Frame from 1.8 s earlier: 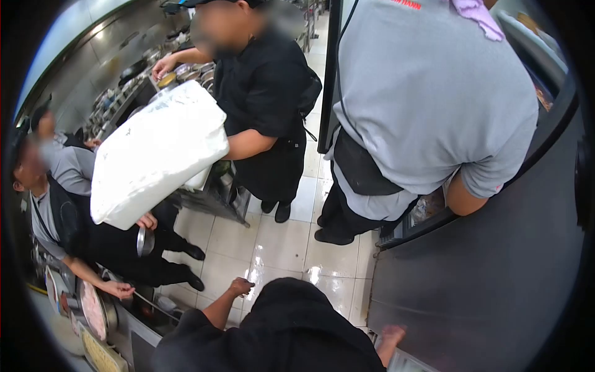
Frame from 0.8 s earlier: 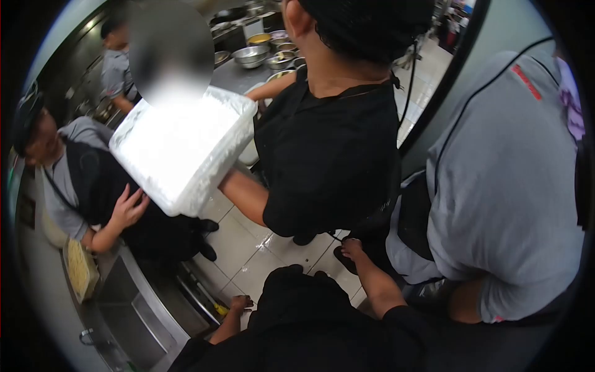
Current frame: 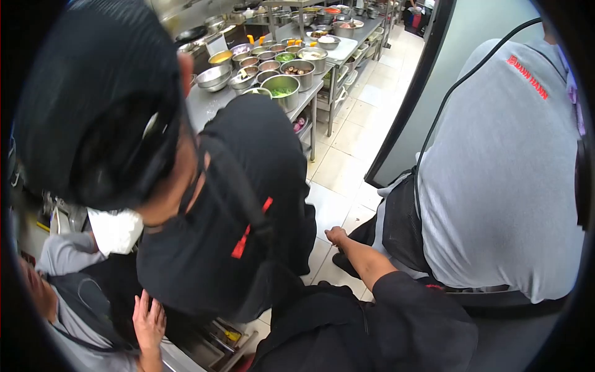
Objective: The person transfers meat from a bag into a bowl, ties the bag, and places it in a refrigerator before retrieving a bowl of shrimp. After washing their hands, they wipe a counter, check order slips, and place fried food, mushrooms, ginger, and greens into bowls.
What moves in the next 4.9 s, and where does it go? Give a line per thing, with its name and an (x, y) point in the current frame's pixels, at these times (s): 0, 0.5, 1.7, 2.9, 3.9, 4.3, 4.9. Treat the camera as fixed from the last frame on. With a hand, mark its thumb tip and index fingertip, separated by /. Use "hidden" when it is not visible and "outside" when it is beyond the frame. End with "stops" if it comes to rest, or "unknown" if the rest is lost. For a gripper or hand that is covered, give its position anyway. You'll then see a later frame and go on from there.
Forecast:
steel pot of raw meat: hidden (343, 28) (343, 28) (343, 28) (346, 27) (354, 29) (375, 28)
white square dish of fried food: hidden (317, 34) (317, 34) (317, 34) (315, 32) (336, 17) (363, 16)
left hand: (138, 297)/(149, 289) (176, 346)/(172, 336) (302, 154)/(300, 159) (332, 37)/(332, 38) (312, 35)/(311, 37) (335, 20)/(333, 22) (363, 17)/(360, 19)
right hand: (325, 228)/(332, 231) (325, 227)/(331, 226) (346, 159)/(350, 163) (389, 113)/(392, 115) (354, 31)/(355, 31) (360, 30)/(362, 31) (383, 30)/(382, 30)

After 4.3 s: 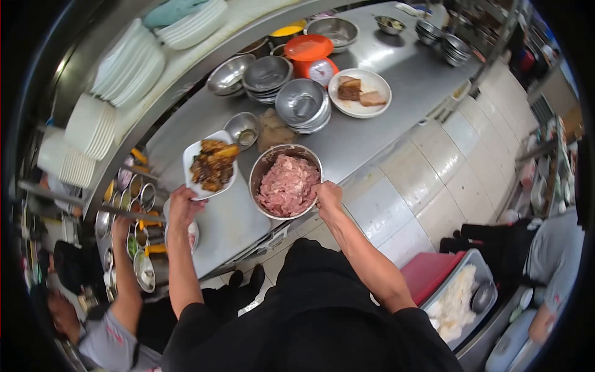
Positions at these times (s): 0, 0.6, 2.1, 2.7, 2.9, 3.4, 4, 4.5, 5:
steel pot of raw meat: (286, 182) (386, 173) (483, 24) (479, 47) (473, 44) hidden hidden hidden hidden
white square dish of fried food: (211, 165) (316, 161) (440, 39) (454, 51) (458, 55) (497, 101) (534, 179) (546, 212) hidden
left hand: (192, 191)/(198, 184) (289, 191)/(289, 179) (443, 49)/(435, 50) (468, 64)/(462, 65) (472, 70)/(465, 71) (505, 117)/(500, 118) (536, 166)/(535, 171) (548, 203)/(546, 206) (516, 196)/(513, 197)
right hand: (311, 188)/(315, 188) (410, 183)/(412, 178) (489, 28)/(491, 28) (461, 8)/(461, 9) (462, 14)/(462, 14) (457, 22)/(457, 20) (475, 125)/(473, 126) (458, 127)/(458, 129) (462, 121)/(458, 120)

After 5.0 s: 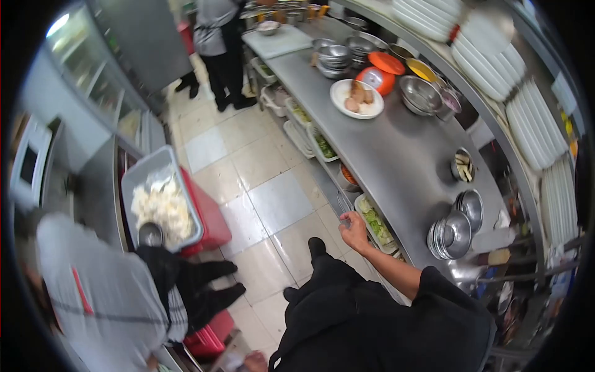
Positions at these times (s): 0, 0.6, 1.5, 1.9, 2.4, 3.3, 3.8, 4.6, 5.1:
brown wiping cloth: hidden hidden (317, 60) (317, 60) (321, 58) (322, 67) (326, 64) (346, 43) (319, 29)
small steel bowl with sauce residue: (323, 45) (323, 45) (323, 45) (323, 45) (323, 45) (323, 45) (322, 37) (275, 42) (274, 42)
left hand: (248, 352)/(249, 350) (258, 252)/(259, 254) (279, 114)/(282, 115) (252, 130)/(251, 133) (211, 173)/(211, 177) (298, 43)/(300, 48) (314, 40)/(315, 42) (265, 46)/(265, 46) (264, 46)/(265, 44)
right hand: (343, 224)/(344, 216) (360, 165)/(364, 160) (329, 119)/(333, 115) (291, 83)/(297, 74) (306, 55)/(319, 47) (311, 61)/(328, 59) (315, 60)/(331, 57) (340, 39)/(351, 38) (315, 28)/(320, 25)

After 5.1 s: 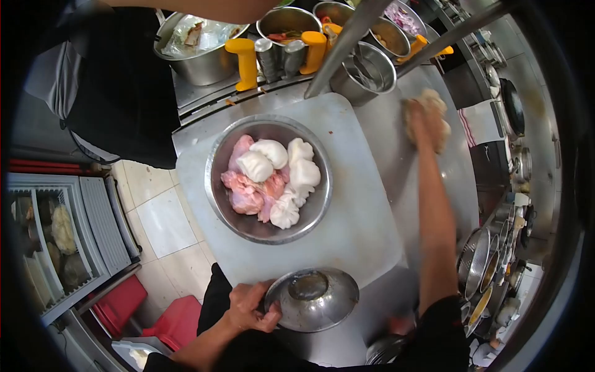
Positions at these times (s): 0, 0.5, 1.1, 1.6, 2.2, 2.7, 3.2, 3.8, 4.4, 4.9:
brown wiping cloth: (428, 119) (422, 242) (318, 352) (342, 344) (353, 337) (344, 340) (335, 343) stops
small steel bowl with sauce residue: (311, 299) (313, 294) (316, 287) (289, 310) (115, 284) (89, 273) (67, 252) (53, 187) (70, 102) (97, 33)
left hand: (275, 299)/(276, 280) (278, 289)/(269, 286) (282, 282)/(269, 280) (254, 295)/(247, 294) (109, 297)/(107, 295) (89, 290)/(89, 285) (65, 269)/(65, 264) (44, 203)/(44, 199) (58, 110)/(59, 109) (82, 41)/(83, 42)
right hand: (418, 104)/(431, 98) (409, 245)/(425, 236) (295, 353)/(314, 353) (331, 332)/(353, 337) (339, 316)/(366, 317) unknown

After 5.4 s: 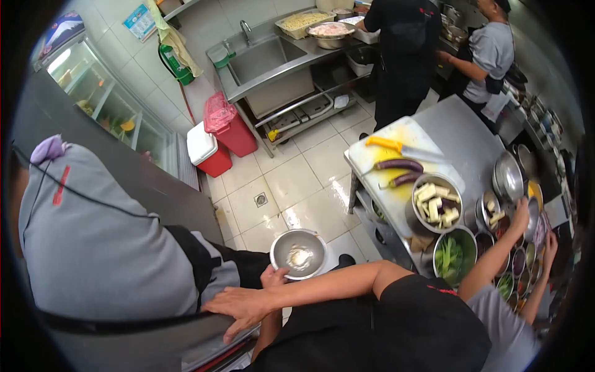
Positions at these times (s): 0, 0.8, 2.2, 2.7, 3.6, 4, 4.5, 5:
small steel bowl with sauce residue: (298, 254) (246, 171) (258, 96) (258, 96) (258, 96) (258, 96) hidden hidden
left hand: (286, 265)/(283, 263) (233, 168)/(232, 171) (250, 50)/(247, 55) (247, 47)/(253, 49) (244, 49)/(247, 50) (255, 43)/(254, 46) (316, 68)/(317, 76) (320, 169)/(315, 165)
right hand: (230, 337)/(208, 305) (281, 111)/(293, 115) (273, 52)/(275, 54) (258, 41)/(258, 44) (268, 60)/(270, 65) (275, 54)/(275, 60) (322, 69)/(319, 72) (316, 158)/(318, 164)

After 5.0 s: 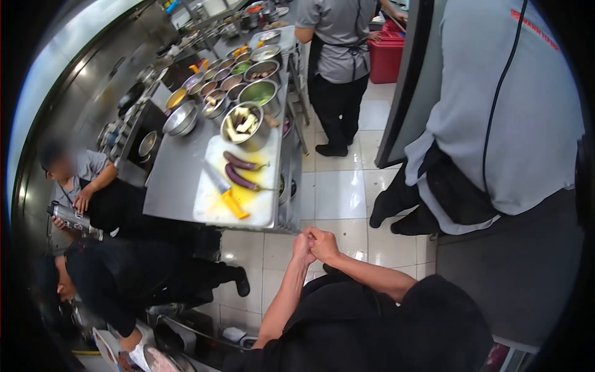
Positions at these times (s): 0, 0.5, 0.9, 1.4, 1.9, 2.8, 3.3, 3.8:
left hand: (309, 226)/(311, 232) (329, 168)/(333, 175) (306, 114)/(308, 117) (301, 87)/(303, 91) (323, 62)/(322, 69) (321, 41)/(318, 46) (334, 36)/(330, 40) (313, 22)/(305, 25)
right hand: (306, 239)/(308, 233) (329, 175)/(327, 165) (329, 132)/(334, 129) (354, 147)/(362, 149) (361, 119)/(363, 122) (369, 88)/(373, 91) (381, 88)/(381, 90) (361, 54)/(362, 56)

